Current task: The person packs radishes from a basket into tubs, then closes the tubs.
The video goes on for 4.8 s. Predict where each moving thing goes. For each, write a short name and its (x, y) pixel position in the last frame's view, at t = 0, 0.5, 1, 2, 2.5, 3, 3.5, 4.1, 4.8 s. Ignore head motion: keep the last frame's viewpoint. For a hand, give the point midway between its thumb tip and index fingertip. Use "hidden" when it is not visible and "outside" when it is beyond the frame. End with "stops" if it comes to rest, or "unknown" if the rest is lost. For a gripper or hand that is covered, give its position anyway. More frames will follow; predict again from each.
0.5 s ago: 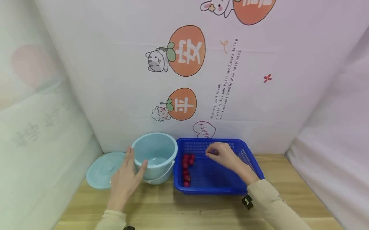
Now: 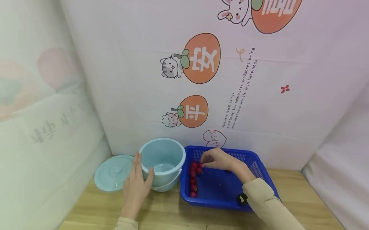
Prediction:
red radish: hidden hidden hidden (194, 157) (200, 141) (186, 142) (173, 144) (170, 151) (171, 158)
right hand: (206, 165) (196, 168) (197, 173) (197, 158) (201, 143) (188, 144) (175, 147) (173, 154) (174, 161)

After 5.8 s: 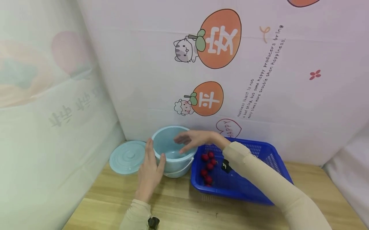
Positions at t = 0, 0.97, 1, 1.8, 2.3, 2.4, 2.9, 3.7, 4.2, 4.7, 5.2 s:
red radish: (214, 162) (214, 162) (214, 162) (214, 162) (214, 162) (214, 162) (214, 162) (213, 161) (214, 160) (211, 149) (215, 135)
right hand: (181, 146) (182, 142) (182, 142) (194, 138) (219, 137) (219, 138) (216, 157) (216, 164) (216, 163) (214, 150) (217, 137)

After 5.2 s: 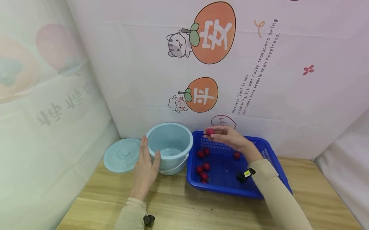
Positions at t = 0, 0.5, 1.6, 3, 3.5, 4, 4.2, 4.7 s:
red radish: (210, 132) (200, 128) (180, 130) (174, 142) (175, 149) stops
right hand: (212, 133) (202, 130) (183, 132) (176, 145) (176, 142) (176, 143) (178, 141) (182, 138)

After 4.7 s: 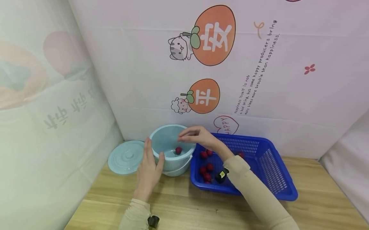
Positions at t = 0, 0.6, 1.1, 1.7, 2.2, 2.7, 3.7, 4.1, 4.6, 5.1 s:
red radish: (210, 167) (210, 167) (210, 167) (210, 167) (210, 167) (210, 167) (210, 167) (209, 148) (213, 132) (206, 135)
right hand: (185, 139) (185, 139) (207, 137) (211, 141) (210, 150) (210, 164) (211, 170) (211, 147) (216, 132) (208, 135)

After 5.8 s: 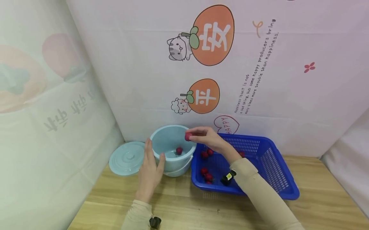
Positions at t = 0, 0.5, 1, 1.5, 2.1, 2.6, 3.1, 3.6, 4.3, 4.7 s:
red radish: (189, 136) (187, 139) (185, 140) (185, 140) (170, 154) hidden hidden hidden hidden hidden
right hand: (192, 136) (189, 139) (188, 142) (187, 142) (187, 140) (188, 139) (192, 138) (193, 139) (227, 138) (218, 148)

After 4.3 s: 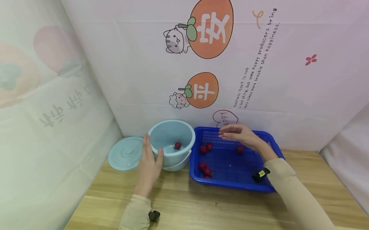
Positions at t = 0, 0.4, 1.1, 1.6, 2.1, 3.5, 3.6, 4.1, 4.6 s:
red radish: (209, 147) (209, 147) (209, 147) (210, 147) (212, 144) (198, 125) (194, 125) (179, 128) (178, 134)
right hand: (226, 134) (216, 144) (209, 149) (210, 149) (213, 147) (202, 123) (198, 123) (184, 127) (181, 133)

